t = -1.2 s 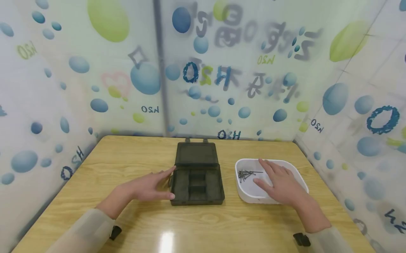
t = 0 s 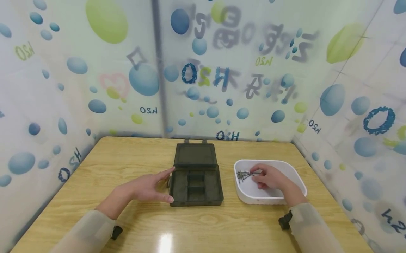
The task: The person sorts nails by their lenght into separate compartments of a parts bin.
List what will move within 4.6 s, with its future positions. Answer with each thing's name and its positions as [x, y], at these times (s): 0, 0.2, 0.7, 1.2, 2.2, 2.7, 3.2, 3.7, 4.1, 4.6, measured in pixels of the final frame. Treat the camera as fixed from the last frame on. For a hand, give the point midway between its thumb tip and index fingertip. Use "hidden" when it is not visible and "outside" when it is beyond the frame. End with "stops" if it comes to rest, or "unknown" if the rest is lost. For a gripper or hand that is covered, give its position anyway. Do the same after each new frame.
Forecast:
long metal nail: hidden hidden [255, 176] [255, 173] [229, 161] [205, 167] [188, 179] [183, 183] hidden hidden
right hand: [248, 176] [249, 176] [251, 178] [253, 176] [226, 165] [201, 167] [184, 175] [179, 181] [181, 179] [221, 169]

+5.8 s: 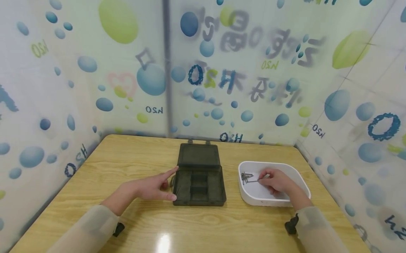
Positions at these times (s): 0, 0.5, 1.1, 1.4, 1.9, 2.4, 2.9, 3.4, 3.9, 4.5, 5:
long metal nail: hidden [264, 178] [264, 175] [260, 171] [249, 168] [222, 169] [199, 175] [190, 180] [180, 190] stops
right hand: [256, 182] [257, 182] [260, 177] [257, 171] [245, 163] [219, 166] [197, 172] [187, 176] [187, 176] [221, 167] [250, 172]

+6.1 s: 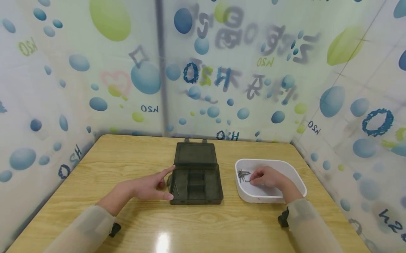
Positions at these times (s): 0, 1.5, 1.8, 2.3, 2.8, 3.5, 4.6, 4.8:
long metal nail: [251, 181] [232, 166] [215, 169] [195, 175] [186, 181] [177, 189] hidden hidden
right hand: [247, 182] [228, 166] [211, 169] [192, 173] [182, 177] [215, 166] [245, 176] [246, 177]

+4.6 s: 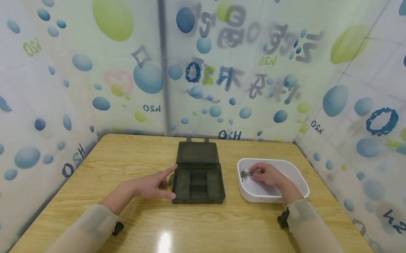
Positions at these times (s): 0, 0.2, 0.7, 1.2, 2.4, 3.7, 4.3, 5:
long metal nail: [252, 174] [252, 174] [252, 174] [252, 166] [210, 169] [189, 180] [186, 188] [186, 188]
right hand: [247, 176] [248, 176] [250, 175] [253, 165] [207, 164] [186, 176] [207, 168] [246, 171]

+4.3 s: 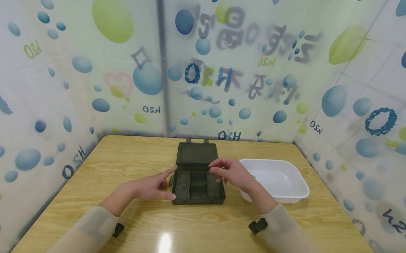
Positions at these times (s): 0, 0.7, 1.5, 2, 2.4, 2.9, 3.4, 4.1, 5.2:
long metal nail: [251, 175] [251, 175] [252, 176] [251, 176] [251, 175] [249, 170] [241, 165] [208, 172] [191, 176]
right hand: [207, 169] [245, 171] [247, 179] [247, 180] [248, 180] [248, 172] [237, 167] [205, 171] [187, 179]

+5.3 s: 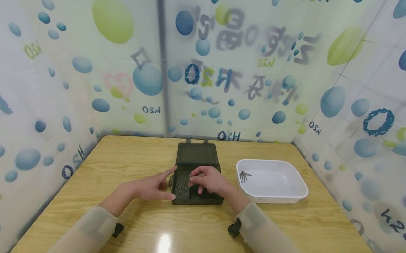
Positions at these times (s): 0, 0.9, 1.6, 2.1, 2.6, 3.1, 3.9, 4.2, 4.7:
long metal nail: [190, 176] [189, 186] stops
short metal nail: [248, 174] [248, 174] [248, 174] [248, 174] [248, 174] [249, 176] [250, 169] [244, 165] [223, 167]
right hand: [186, 179] [210, 172] [244, 174] [244, 174] [246, 174] [246, 179] [247, 173] [241, 167] [220, 166]

